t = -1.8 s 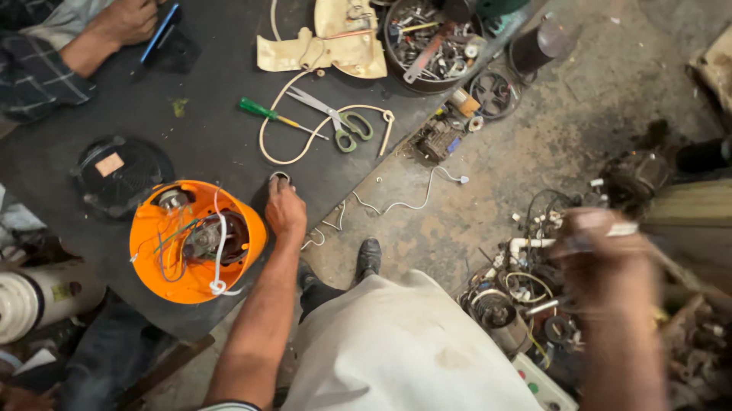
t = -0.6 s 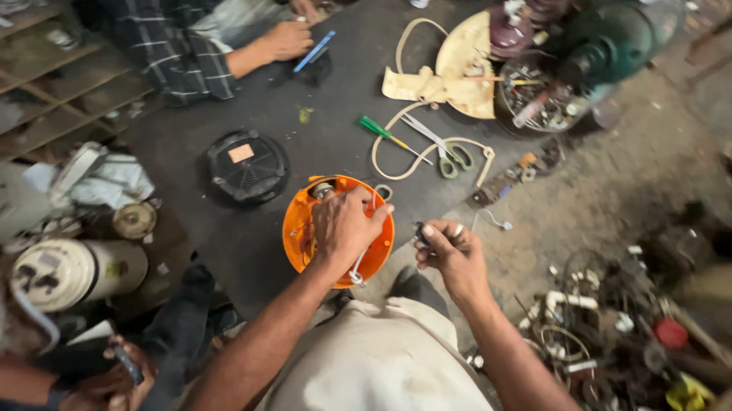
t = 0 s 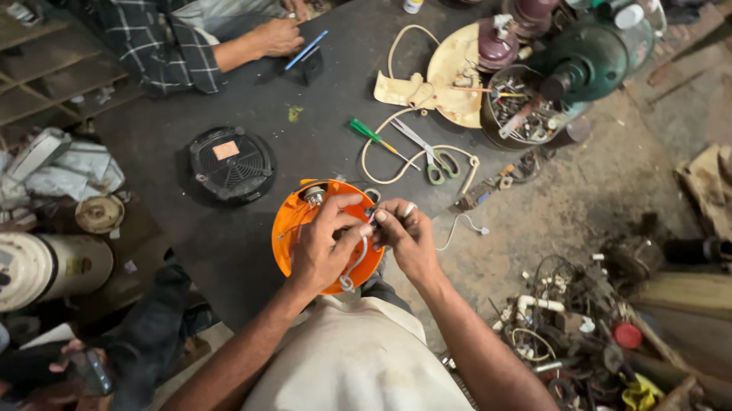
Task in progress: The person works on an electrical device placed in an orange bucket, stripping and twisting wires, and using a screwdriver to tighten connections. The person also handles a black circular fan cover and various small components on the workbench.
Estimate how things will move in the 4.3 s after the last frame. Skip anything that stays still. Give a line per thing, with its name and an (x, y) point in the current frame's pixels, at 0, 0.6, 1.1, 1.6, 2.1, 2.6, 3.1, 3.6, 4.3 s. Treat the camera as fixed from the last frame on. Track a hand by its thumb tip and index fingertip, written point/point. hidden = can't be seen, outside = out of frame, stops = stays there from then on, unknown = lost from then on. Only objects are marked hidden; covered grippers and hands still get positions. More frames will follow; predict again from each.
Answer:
strip of black tape: (374, 217) (379, 232) (373, 228) (381, 225) (390, 226) (395, 231) (396, 236) (380, 234) (379, 224)
left hand: (366, 228)/(359, 203) (364, 227)/(365, 218) (362, 226)/(366, 222) (375, 231)/(369, 230) (377, 244)/(385, 229) (377, 234)/(377, 230) (378, 238)/(382, 233) (366, 243)/(376, 223) (374, 230)/(372, 227)
right hand: (380, 213)/(374, 214) (394, 222)/(396, 208) (385, 230)/(376, 225) (382, 220)/(379, 218) (395, 223)/(390, 210) (402, 233)/(400, 187) (400, 229)/(391, 185) (396, 242)/(386, 234) (399, 234)/(394, 221)

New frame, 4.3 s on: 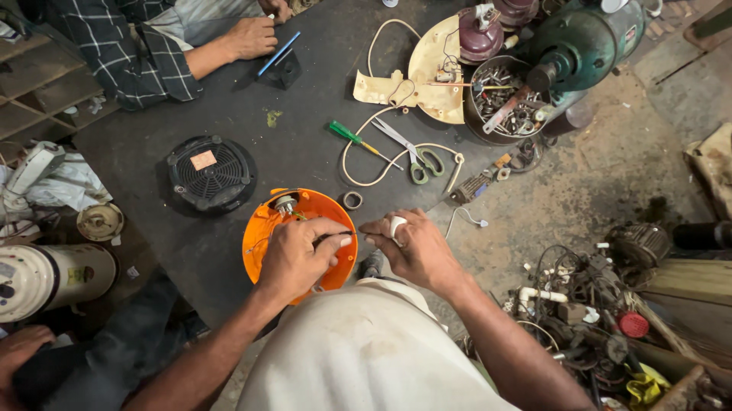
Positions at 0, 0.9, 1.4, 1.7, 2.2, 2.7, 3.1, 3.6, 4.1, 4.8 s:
left hand: (345, 240)/(344, 236) (354, 238)/(346, 235) (326, 214)/(323, 212) (333, 217)/(325, 216) (224, 212)/(223, 199) (260, 212)/(264, 196) (241, 239)/(246, 223) (258, 252)/(254, 243) (191, 198)/(174, 207) (262, 250)/(253, 232)
right hand: (371, 243)/(364, 230) (377, 219)/(359, 211) (345, 205)/(351, 170) (326, 193)/(317, 184) (321, 200)/(311, 188) (313, 216)/(316, 205) (340, 233)/(343, 232) (316, 250)/(319, 242) (380, 252)/(382, 242) (351, 243)/(353, 230)

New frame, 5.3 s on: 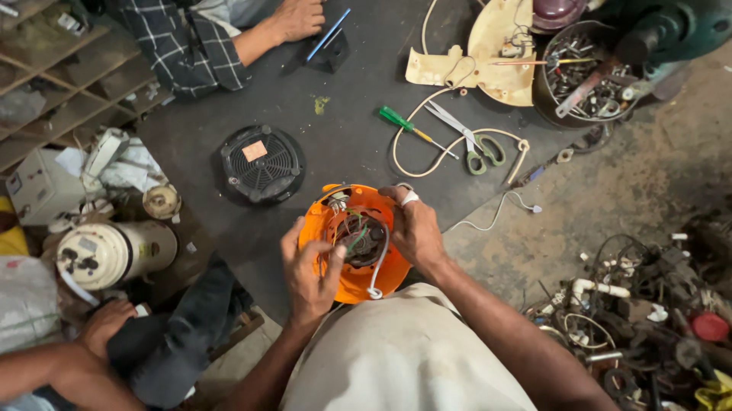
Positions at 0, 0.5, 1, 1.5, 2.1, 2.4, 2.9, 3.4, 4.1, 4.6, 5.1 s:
left hand: (341, 249)/(330, 245) (342, 217)/(332, 216) (340, 218)/(334, 223) (332, 215)/(332, 213) (338, 211)/(334, 217) (339, 213)/(334, 208) (311, 242)/(306, 243) (310, 245)/(309, 239) (318, 252)/(317, 245) (310, 238)/(309, 233) (313, 240)/(310, 236)
right hand: (398, 209)/(385, 194) (394, 208)/(381, 193) (392, 209)/(379, 193) (394, 210)/(379, 193) (395, 209)/(378, 191) (395, 206)/(379, 189) (362, 235)/(352, 218) (324, 245)/(321, 236) (333, 242)/(332, 240) (334, 256)/(325, 248) (331, 263)/(337, 217)

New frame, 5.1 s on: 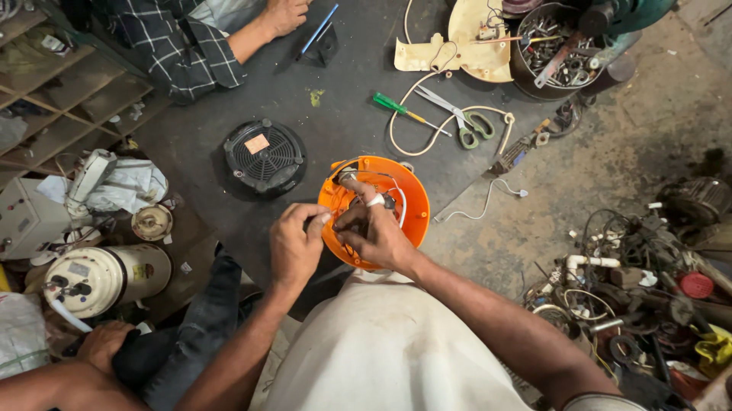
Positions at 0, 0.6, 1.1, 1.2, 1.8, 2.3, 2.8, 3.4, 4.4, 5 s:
left hand: (326, 213)/(322, 210) (331, 213)/(328, 209) (327, 219)/(333, 214) (334, 213)/(339, 207) (351, 206)/(345, 197) (351, 195)/(344, 188) (350, 195)/(333, 189) (350, 194)/(332, 187) (351, 198)/(333, 189) (353, 193)/(339, 184)
right hand: (344, 236)/(347, 189) (343, 232)/(361, 169) (347, 226)/(346, 201) (347, 227)/(347, 209) (366, 211)/(364, 172) (390, 161)/(368, 135) (378, 177)/(346, 150) (376, 176)/(345, 154) (377, 175)/(346, 154) (387, 174)/(348, 144)

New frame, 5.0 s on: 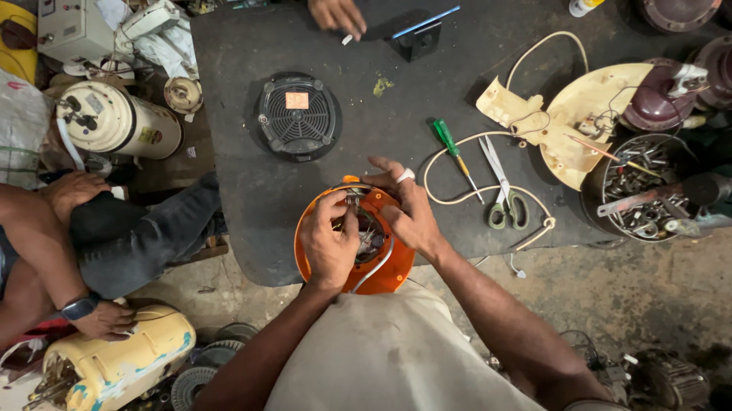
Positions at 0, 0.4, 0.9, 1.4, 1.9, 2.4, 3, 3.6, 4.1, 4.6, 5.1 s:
orange mixer base with motor and wires: (355, 240) (356, 241) (354, 242) (359, 244) (365, 245) (370, 247) (367, 244) (364, 244) (364, 242) (367, 240) (372, 240)
green-handled screwdriver: (456, 158) (456, 158) (456, 158) (456, 158) (443, 130) (480, 191) (378, 237) (369, 225) (364, 205) (358, 183) (353, 161)
left hand: (352, 209)/(344, 194) (349, 208)/(348, 185) (333, 209)/(324, 193) (352, 208)/(345, 201) (356, 214)/(347, 209) (362, 216)/(355, 211) (364, 213)/(356, 212) stops
right hand: (394, 213)/(377, 161) (394, 222)/(381, 157) (390, 210)/(385, 177) (434, 204)/(436, 186) (425, 132)/(444, 98) (478, 186)/(532, 147) (371, 252)/(370, 250) (360, 232)/(367, 230) (362, 229)/(351, 211) (362, 219)/(347, 204) (333, 171)/(321, 135)

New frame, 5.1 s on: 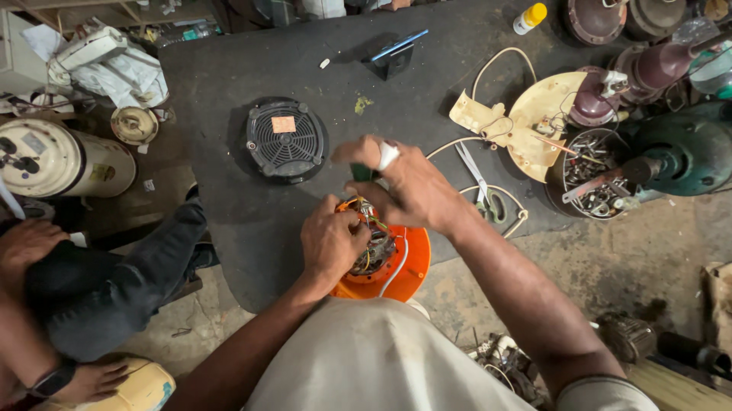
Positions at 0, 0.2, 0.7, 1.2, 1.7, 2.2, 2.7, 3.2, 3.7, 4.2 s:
green-handled screwdriver: (363, 177) (420, 147) (465, 188) (468, 193) stops
left hand: (364, 224)/(355, 226) (352, 230)/(345, 228) (326, 235)/(318, 230) (340, 218)/(337, 208) (338, 239)/(337, 229) (335, 245)/(337, 232) (328, 279)/(327, 269) (327, 270)/(331, 270) (328, 294)/(331, 285) (351, 237)/(357, 220)
right hand: (347, 189)/(336, 156) (423, 139)/(449, 102) (466, 176)/(488, 165) (354, 255)/(351, 242) (376, 284)/(369, 271) (355, 266)/(351, 261) (371, 260)/(367, 261) (370, 263)/(374, 258) (355, 273)/(354, 259) (361, 265)/(357, 254)

